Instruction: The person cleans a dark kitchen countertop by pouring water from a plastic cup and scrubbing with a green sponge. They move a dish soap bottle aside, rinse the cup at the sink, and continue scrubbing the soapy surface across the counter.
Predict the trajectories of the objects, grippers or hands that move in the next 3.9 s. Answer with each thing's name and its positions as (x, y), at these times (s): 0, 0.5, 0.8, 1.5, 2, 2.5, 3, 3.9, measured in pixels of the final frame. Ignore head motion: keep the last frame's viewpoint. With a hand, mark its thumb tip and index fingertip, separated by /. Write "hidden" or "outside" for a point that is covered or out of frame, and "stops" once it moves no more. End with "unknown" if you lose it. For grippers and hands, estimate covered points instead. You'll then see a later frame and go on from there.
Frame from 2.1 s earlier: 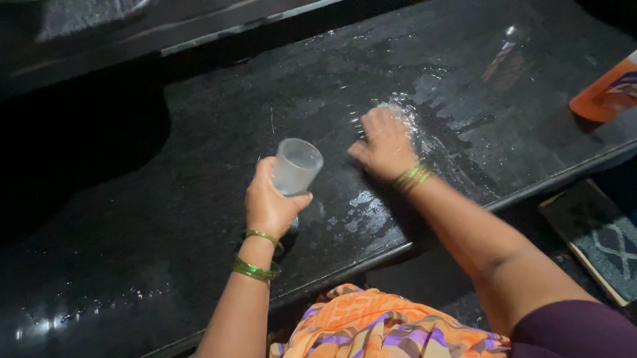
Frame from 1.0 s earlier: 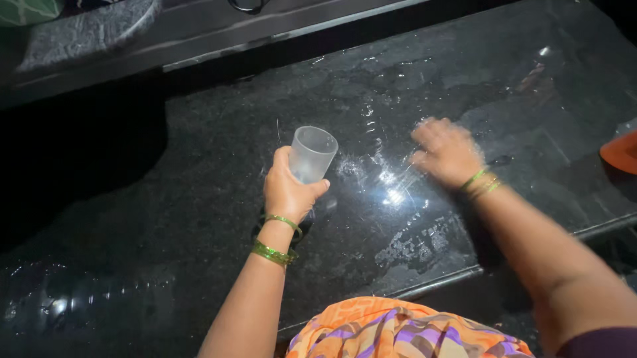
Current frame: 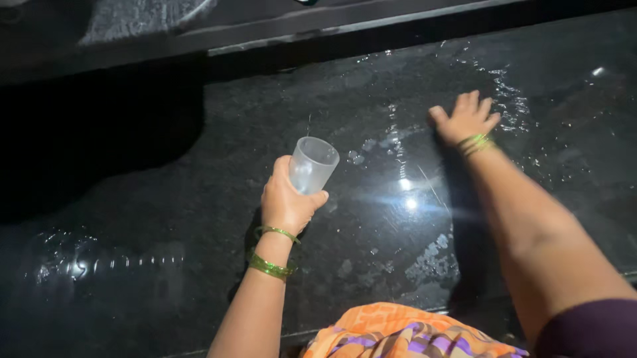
translucent plastic cup: (313, 166) (288, 169) (275, 157) (272, 147) (304, 143) (303, 173) (321, 187) (353, 200)
left hand: (324, 195)/(295, 163) (275, 189)/(268, 165) (262, 178)/(254, 154) (283, 173)/(254, 146) (314, 170)/(284, 137) (316, 201)/(288, 166) (339, 216)/(308, 180) (368, 230)/(341, 190)
right hand: (424, 109)/(454, 89) (283, 181)/(281, 162) (314, 131)/(335, 102) (381, 84)/(397, 68) (330, 226)/(325, 187) (435, 150)/(454, 122) (351, 304)/(345, 255) (507, 193)/(527, 164)

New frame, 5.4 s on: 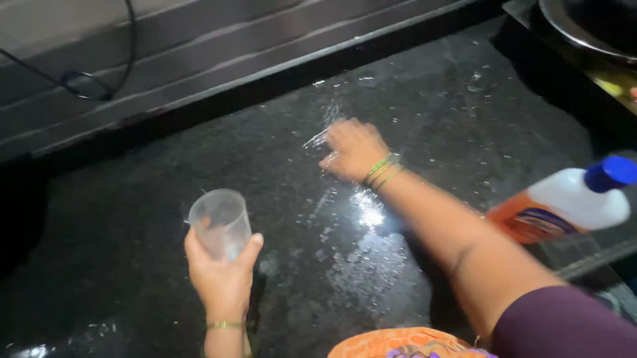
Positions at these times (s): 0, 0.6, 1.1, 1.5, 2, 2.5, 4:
translucent plastic cup: (222, 226) (230, 237) (222, 242) (232, 237) (240, 242) (217, 274) (333, 232)
orange cleaner bottle with blue cap: (557, 208) (557, 208) (557, 208) (557, 208) (557, 208) (498, 171) (302, 163)
left hand: (258, 238)/(206, 218) (264, 244)/(219, 226) (260, 252)/(213, 234) (275, 249)/(221, 224) (279, 259)/(228, 230) (260, 285)/(205, 263) (365, 242)/(326, 215)
right hand: (327, 164)/(337, 143) (254, 164)/(257, 138) (403, 90)/(440, 80) (312, 260)/(308, 218) (485, 203)/(514, 168) (495, 172)/(517, 138) (460, 190)/(462, 162)

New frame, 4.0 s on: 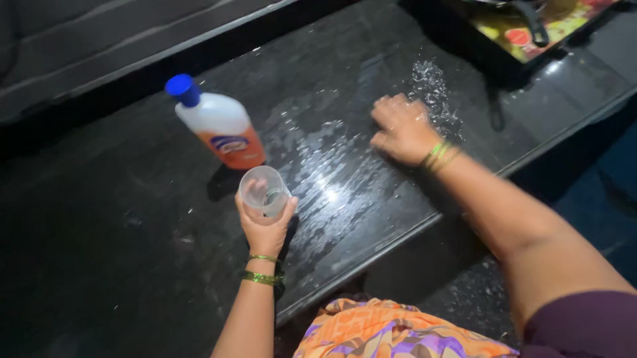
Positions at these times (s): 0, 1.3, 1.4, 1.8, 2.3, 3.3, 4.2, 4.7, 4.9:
translucent plastic cup: (264, 195) (284, 178) (284, 181) (292, 160) (309, 143) (297, 132) (303, 127) (390, 101) (380, 108)
left hand: (296, 200)/(255, 180) (310, 185)/(275, 165) (312, 185)/(281, 168) (320, 162)/(287, 148) (334, 145)/(307, 134) (322, 137)/(293, 123) (330, 128)/(300, 123) (414, 107)/(389, 100) (400, 117)/(380, 107)
right hand: (378, 142)/(378, 116) (331, 129)/(328, 98) (303, 154)/(295, 124) (358, 49)/(379, 33) (341, 33)/(359, 11) (426, 117)/(430, 88) (508, 127)/(506, 91) (558, 81)/(549, 66) (570, 105)/(551, 87)

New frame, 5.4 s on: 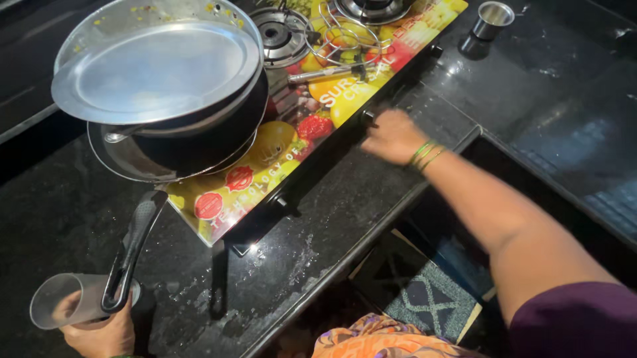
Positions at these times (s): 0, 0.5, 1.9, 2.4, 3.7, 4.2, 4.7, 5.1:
translucent plastic cup: (82, 301) (79, 300) (80, 299) (83, 297) (83, 293) (87, 293) (90, 289) (67, 304)
left hand: (132, 289)/(88, 296) (127, 287)/(86, 296) (125, 289)/(84, 297) (131, 287)/(86, 295) (130, 279)/(84, 287) (131, 279)/(86, 289) (131, 277)/(88, 286) (103, 286)/(74, 291)
right hand: (366, 144)/(368, 126) (288, 320)/(256, 277) (289, 196)/(288, 181) (416, 105)/(438, 87) (363, 175)/(363, 152) (327, 167)/(327, 151) (367, 155)/(374, 127) outside/(202, 344)

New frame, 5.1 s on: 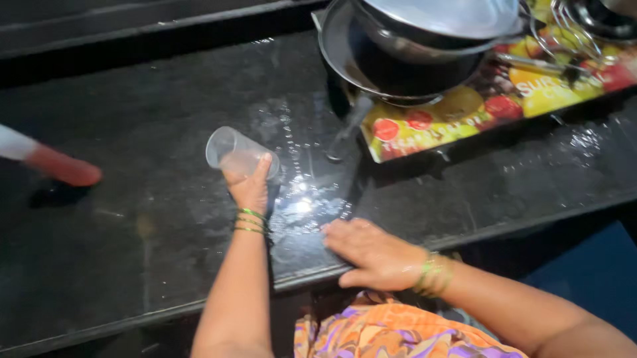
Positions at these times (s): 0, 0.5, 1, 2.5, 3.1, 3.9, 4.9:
translucent plastic cup: (240, 155) (171, 178) (180, 180) (282, 171) (286, 172) (289, 174) (281, 177)
left hand: (269, 155)/(245, 149) (203, 176)/(170, 171) (210, 180)/(186, 170) (310, 180)/(280, 169) (317, 179)/(284, 167) (318, 181)/(287, 168) (309, 182)/(275, 167)
right hand: (345, 279)/(329, 236) (257, 171)/(266, 141) (258, 99)/(287, 79) (355, 220)/(372, 179) (455, 188)/(473, 170) (442, 219)/(442, 183) (556, 132)/(585, 123)

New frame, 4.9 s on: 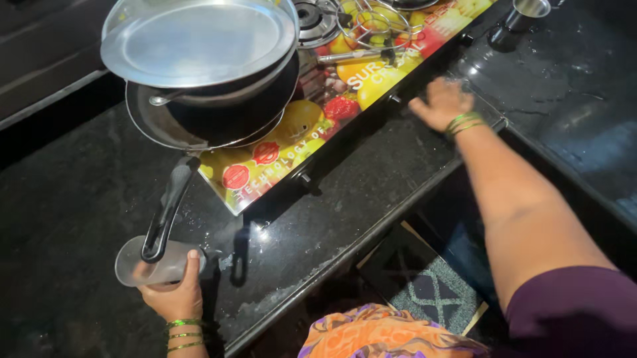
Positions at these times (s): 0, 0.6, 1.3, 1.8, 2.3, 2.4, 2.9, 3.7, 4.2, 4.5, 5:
translucent plastic cup: (159, 263) (152, 265) (154, 263) (151, 265) (150, 267) (150, 266) (151, 265) (150, 264) (146, 273) (148, 272) (143, 267)
left hand: (194, 253)/(150, 254) (189, 255)/(144, 258) (192, 254)/(147, 258) (188, 256)/(139, 259) (188, 255)/(140, 259) (188, 255)/(139, 259) (188, 255)/(146, 261) (187, 258)/(145, 262) (182, 262)/(143, 264) (184, 261)/(141, 261) (178, 260)/(164, 264)
right hand: (407, 105)/(429, 87) (343, 253)/(325, 209) (395, 185)/(388, 154) (330, 173)/(332, 157) (445, 102)/(454, 91) (432, 128)/(432, 122) (478, 124)/(467, 123) (457, 104)/(482, 82) (387, 104)/(389, 83) (510, 76)/(534, 78) (565, 39)/(566, 39)

